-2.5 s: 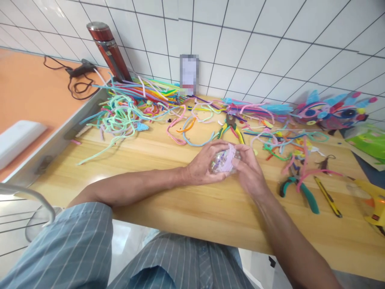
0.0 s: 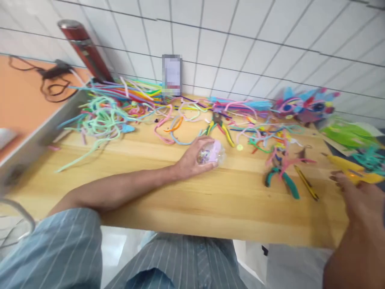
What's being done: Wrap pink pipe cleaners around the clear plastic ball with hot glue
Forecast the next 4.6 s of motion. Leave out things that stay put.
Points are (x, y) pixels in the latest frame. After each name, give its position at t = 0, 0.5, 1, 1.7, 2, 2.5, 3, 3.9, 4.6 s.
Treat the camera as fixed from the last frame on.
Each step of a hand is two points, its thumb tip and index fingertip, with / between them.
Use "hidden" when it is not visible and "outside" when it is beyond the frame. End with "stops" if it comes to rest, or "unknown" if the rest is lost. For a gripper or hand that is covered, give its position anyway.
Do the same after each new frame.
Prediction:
yellow hot glue gun: (293, 165) (261, 156) (258, 158) (254, 161) (261, 160) (259, 162) (260, 160) (255, 162) (256, 166)

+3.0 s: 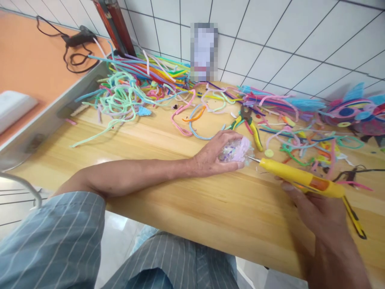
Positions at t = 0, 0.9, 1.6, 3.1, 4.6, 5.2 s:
yellow hot glue gun: (304, 178) (296, 179) (297, 184) (295, 186) (297, 181) (298, 181)
right hand: (279, 180)/(278, 178) (278, 182)/(274, 180) (281, 185)/(279, 177) stops

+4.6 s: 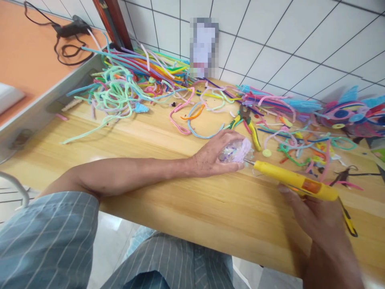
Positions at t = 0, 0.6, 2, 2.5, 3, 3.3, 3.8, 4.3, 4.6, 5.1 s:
yellow hot glue gun: (297, 181) (298, 181) outside outside stops
yellow utility knife: (349, 220) (349, 220) (349, 220) (349, 220) (346, 204) (351, 191) (262, 171) (259, 169) stops
right hand: (281, 185)/(277, 182) (281, 185)/(278, 181) (356, 209)/(374, 212) (292, 184)/(289, 182) (347, 204)/(351, 213) (328, 192)/(328, 198) (266, 177)/(256, 164) (262, 174)/(253, 162) (261, 171)/(255, 162) (260, 172)/(254, 161)

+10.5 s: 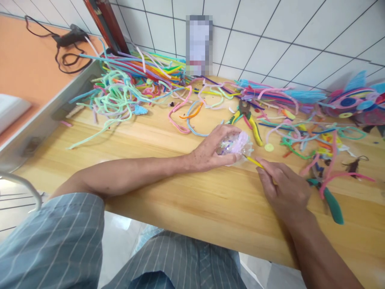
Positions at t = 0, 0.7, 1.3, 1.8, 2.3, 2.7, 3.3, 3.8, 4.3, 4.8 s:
yellow utility knife: (259, 165) (265, 164) hidden hidden (267, 158) (259, 156) (257, 156) (256, 157) (260, 161) (257, 153)
right hand: (259, 167)/(253, 158) (258, 169)/(251, 157) outside (299, 196)/(296, 178) (260, 167)/(256, 160) (257, 165)/(253, 157) (257, 165)/(254, 158) (258, 165)/(251, 156) stops

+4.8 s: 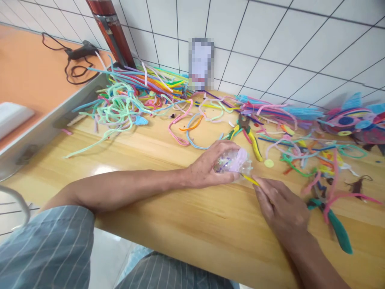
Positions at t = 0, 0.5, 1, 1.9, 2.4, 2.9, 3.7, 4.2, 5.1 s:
clear plastic ball with pink wrapping: (233, 163) (234, 163) (234, 162) (234, 163) (234, 163) (234, 165) (235, 166) (242, 181) (251, 181)
yellow utility knife: (255, 183) (249, 168) (255, 166) outside (384, 243) stops
pale pink pipe cleaner: (211, 104) (211, 104) (211, 104) (211, 104) (211, 104) (211, 104) (210, 104) (234, 114) (278, 158)
left hand: (237, 179)/(242, 151) (238, 182)/(245, 150) (237, 179)/(243, 151) (235, 177)/(240, 150) (237, 179)/(240, 151) (239, 180)/(241, 155) (242, 184)/(244, 155) (244, 200)/(255, 165) (244, 180)/(261, 149)
right hand: (256, 184)/(251, 173) (258, 186)/(252, 172) (257, 186)/(253, 172) (374, 230)/(360, 217) unknown

